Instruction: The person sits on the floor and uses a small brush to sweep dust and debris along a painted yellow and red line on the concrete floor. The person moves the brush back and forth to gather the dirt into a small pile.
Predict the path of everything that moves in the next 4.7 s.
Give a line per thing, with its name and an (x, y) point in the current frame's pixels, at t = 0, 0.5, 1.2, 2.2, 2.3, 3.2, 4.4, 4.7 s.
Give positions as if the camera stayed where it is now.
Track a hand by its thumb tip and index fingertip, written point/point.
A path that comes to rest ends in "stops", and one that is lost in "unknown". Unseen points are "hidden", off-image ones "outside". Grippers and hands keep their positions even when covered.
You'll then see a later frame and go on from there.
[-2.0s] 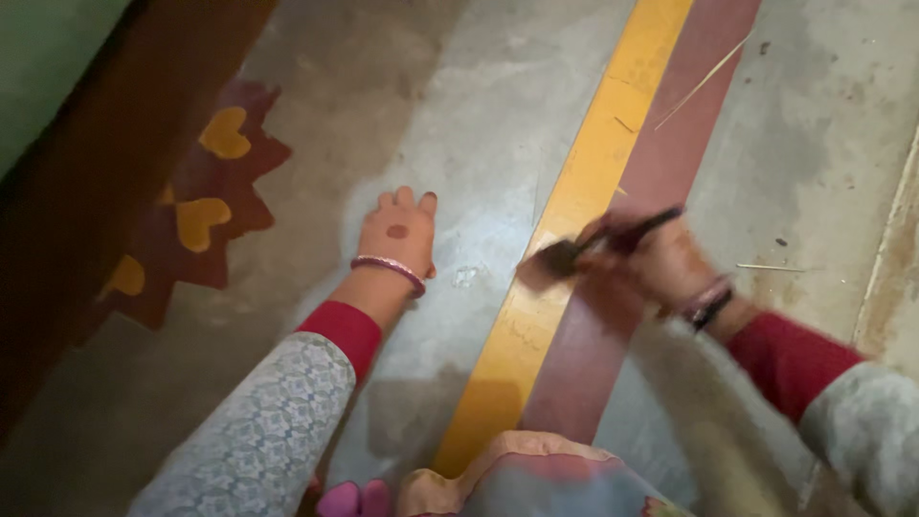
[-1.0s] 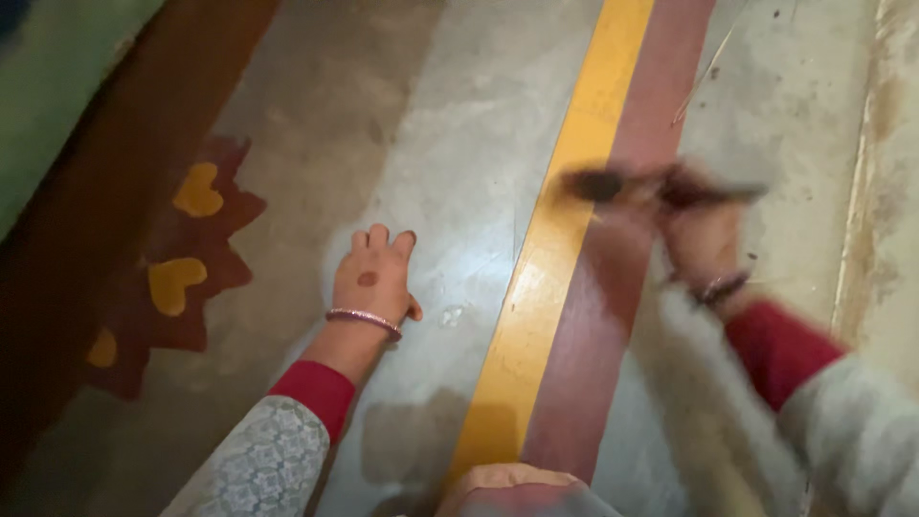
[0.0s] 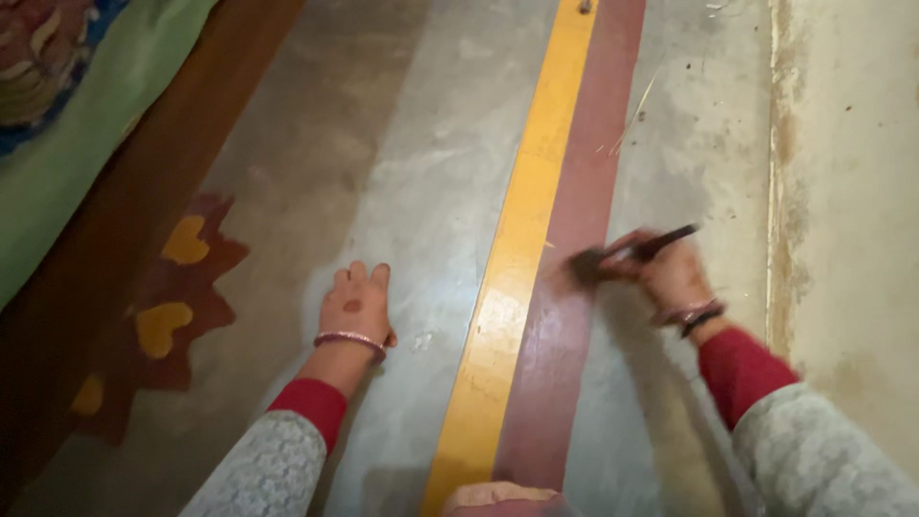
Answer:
small paintbrush with dark handle: (610, 258) (531, 342) (602, 286) (515, 340) (495, 397) (536, 250) (590, 295) (638, 295)
left hand: (385, 339)/(380, 284) (387, 334)/(383, 279) (391, 333)/(387, 279) (392, 327)/(390, 275) (391, 328)/(389, 276) (402, 330)/(403, 275) (608, 337)/(582, 266) (656, 297)/(668, 280)
right hand: (604, 263)/(606, 253) (542, 343)/(533, 331) (606, 293)/(599, 281) (522, 349)/(519, 329) (498, 396)/(496, 376) (545, 246)/(535, 240) (601, 280)/(585, 254) (637, 317)/(643, 251)

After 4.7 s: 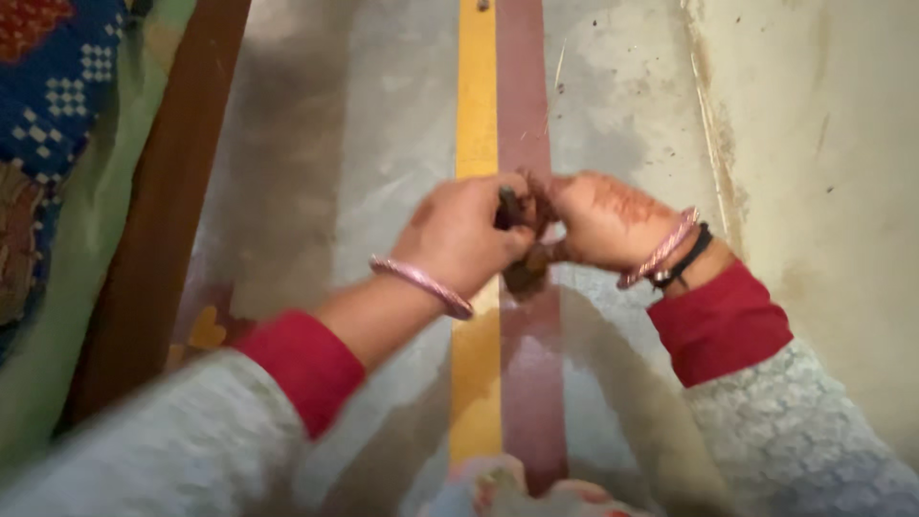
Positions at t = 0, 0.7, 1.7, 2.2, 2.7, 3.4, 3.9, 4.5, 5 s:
small paintbrush with dark handle: (520, 241) hidden (639, 335) (697, 311) (677, 286) (705, 282) (725, 332) (727, 334) (719, 339)
left hand: (524, 236)/(532, 220) (542, 274)/(555, 273) (600, 343)/(648, 347) (672, 312)/(695, 311) (645, 289)/(663, 286) (682, 285)/(700, 286) (692, 325)/(706, 335) (693, 326)/(710, 338) (692, 338)/(705, 348)
right hand: (531, 261)/(518, 205) (651, 174)/(663, 145) (724, 232)/(744, 205) (792, 299)/(787, 286) (733, 349)/(745, 319) (658, 411)/(645, 338) (623, 457)/(623, 335) (633, 455)/(629, 328) (632, 447)/(625, 327)

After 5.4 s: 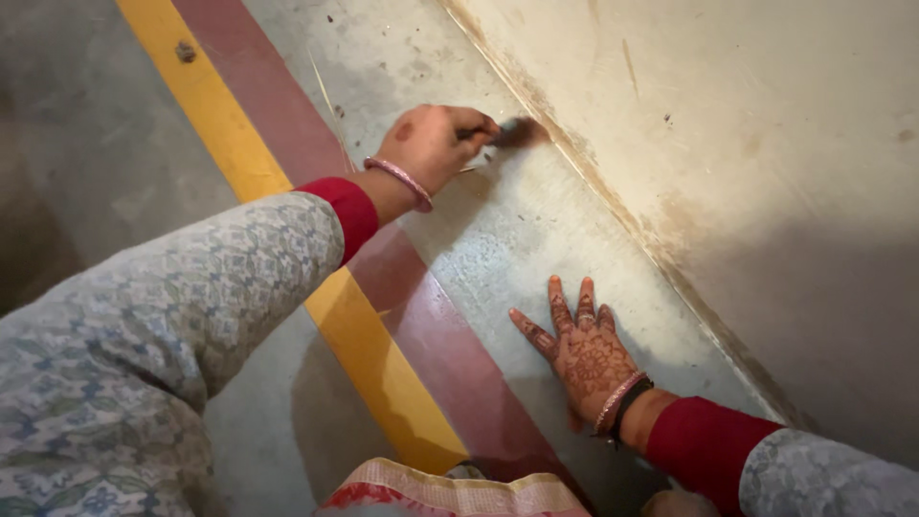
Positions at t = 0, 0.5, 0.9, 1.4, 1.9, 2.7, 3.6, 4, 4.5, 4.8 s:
small paintbrush with dark handle: (500, 134) (507, 184) (571, 278) (524, 225) (453, 157) (571, 282) (510, 158) (565, 270) (436, 83) (485, 226)
left hand: (484, 144)/(496, 137) (489, 189)/(509, 179) (540, 283)/(564, 275) (480, 244)/(500, 240) (430, 183)/(448, 172) (535, 293)/(553, 284) (477, 175)/(494, 164) (506, 297)/(523, 286) (415, 111)/(422, 93) (451, 222)/(462, 215)
right hand: (580, 431)/(513, 308) (580, 421)/(513, 304) (585, 428)/(519, 310) (583, 413)/(514, 302) (568, 350)/(511, 297) (557, 341)/(517, 306) (546, 320)/(505, 289) stops

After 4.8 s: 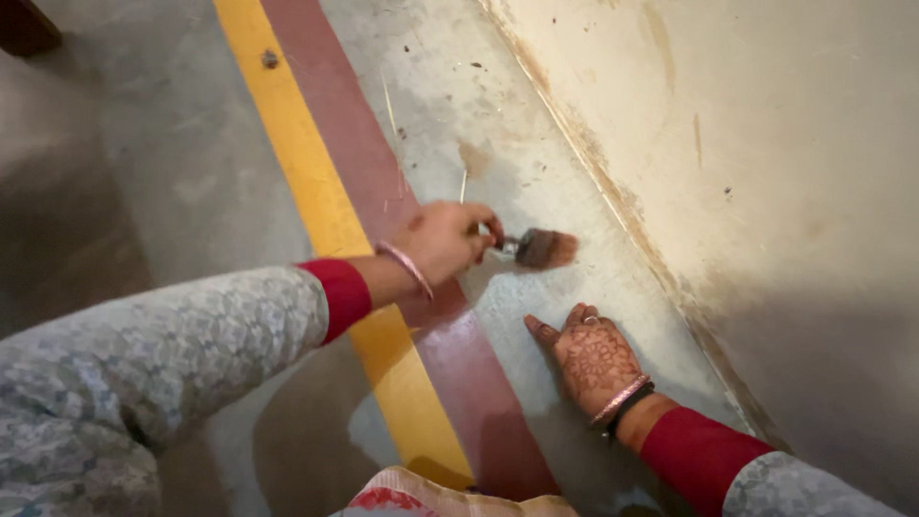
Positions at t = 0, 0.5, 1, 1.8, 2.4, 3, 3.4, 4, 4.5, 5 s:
small paintbrush with dark handle: (524, 247) (520, 249) (465, 161) (485, 287) (443, 330) (467, 301) (484, 238) (491, 193) (467, 136) (444, 115)
left hand: (493, 238)/(504, 234) (473, 249)/(483, 245) (453, 157)/(447, 155) (445, 283)/(455, 273) (407, 319)/(425, 317) (445, 297)/(425, 302) (455, 232)/(448, 249) (475, 195)/(462, 220) (447, 143)/(454, 143) (432, 133)/(416, 137)
right hand: (573, 346)/(532, 310) (565, 350)/(524, 310) (572, 346)/(528, 310) (571, 348)/(543, 293) (560, 362)/(555, 252) (562, 357)/(555, 240) (563, 359)/(554, 240) (565, 368)/(554, 247) (566, 374)/(550, 251) (563, 377)/(548, 253)

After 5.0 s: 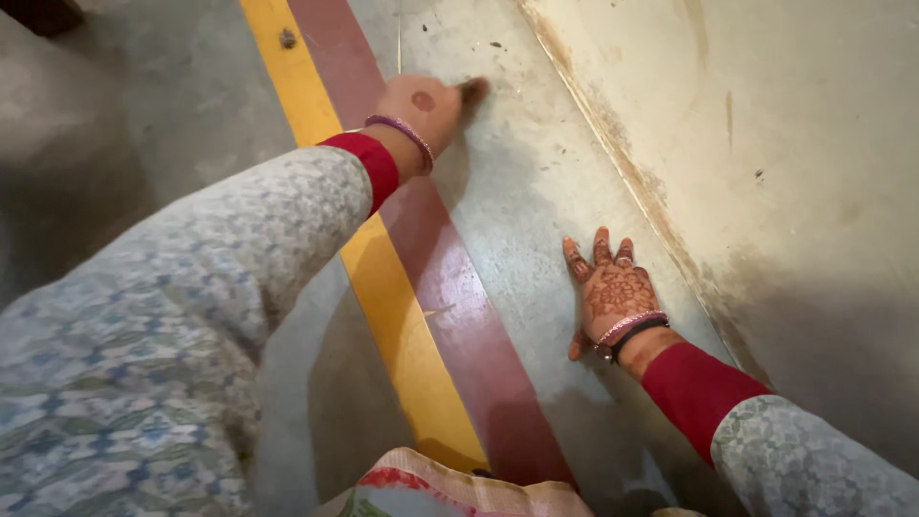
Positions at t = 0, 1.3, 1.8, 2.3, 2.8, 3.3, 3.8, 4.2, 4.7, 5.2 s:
small paintbrush with dark handle: (467, 93) (535, 109) (507, 79) (513, 156) (485, 206) (496, 374) (477, 275) (352, 291) (440, 355) (475, 263)
left hand: (454, 111)/(438, 116) (491, 134)/(510, 133) (483, 103)/(494, 99) (477, 166)/(493, 158) (467, 186)/(456, 213) (444, 353)/(465, 349) (438, 287)/(441, 289) (310, 250)/(308, 250) (398, 337)/(411, 324) (453, 239)/(453, 251)
right hand: (580, 359)/(568, 234) (582, 360)/(570, 235) (582, 362)/(569, 235) (580, 365)/(567, 236) (580, 341)/(566, 226) (568, 313)/(576, 211) (561, 320)/(582, 214) (564, 324)/(585, 218) stops

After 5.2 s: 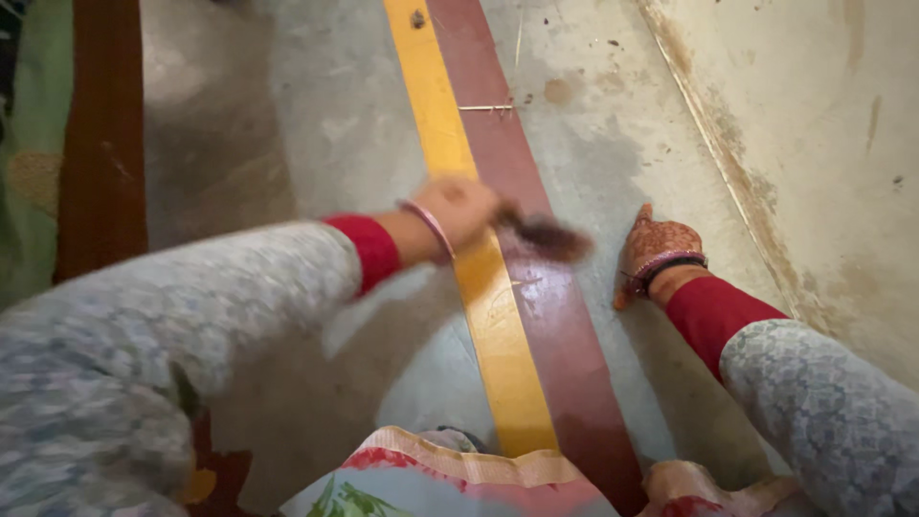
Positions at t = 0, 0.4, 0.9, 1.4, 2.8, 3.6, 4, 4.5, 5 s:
small paintbrush with dark handle: (534, 231) (462, 163) (529, 237) (556, 350) (591, 203) (586, 126) (683, 356) (650, 243) (648, 129)
left hand: (515, 206)/(514, 219) (433, 166)/(449, 160) (484, 226)/(482, 223) (507, 321)/(518, 319) (545, 204)/(542, 201) (570, 163)/(564, 161) (621, 327)/(662, 339) (598, 248)/(620, 247) (592, 136)/(635, 126)
right hand: (623, 309)/(655, 202) (624, 309)/(653, 202) (625, 306)/(646, 204) (616, 282)/(635, 203) (676, 205)/(677, 192) (668, 200)/(682, 187) (674, 168)/(677, 175) (678, 161)/(720, 144) (696, 187)/(718, 153)

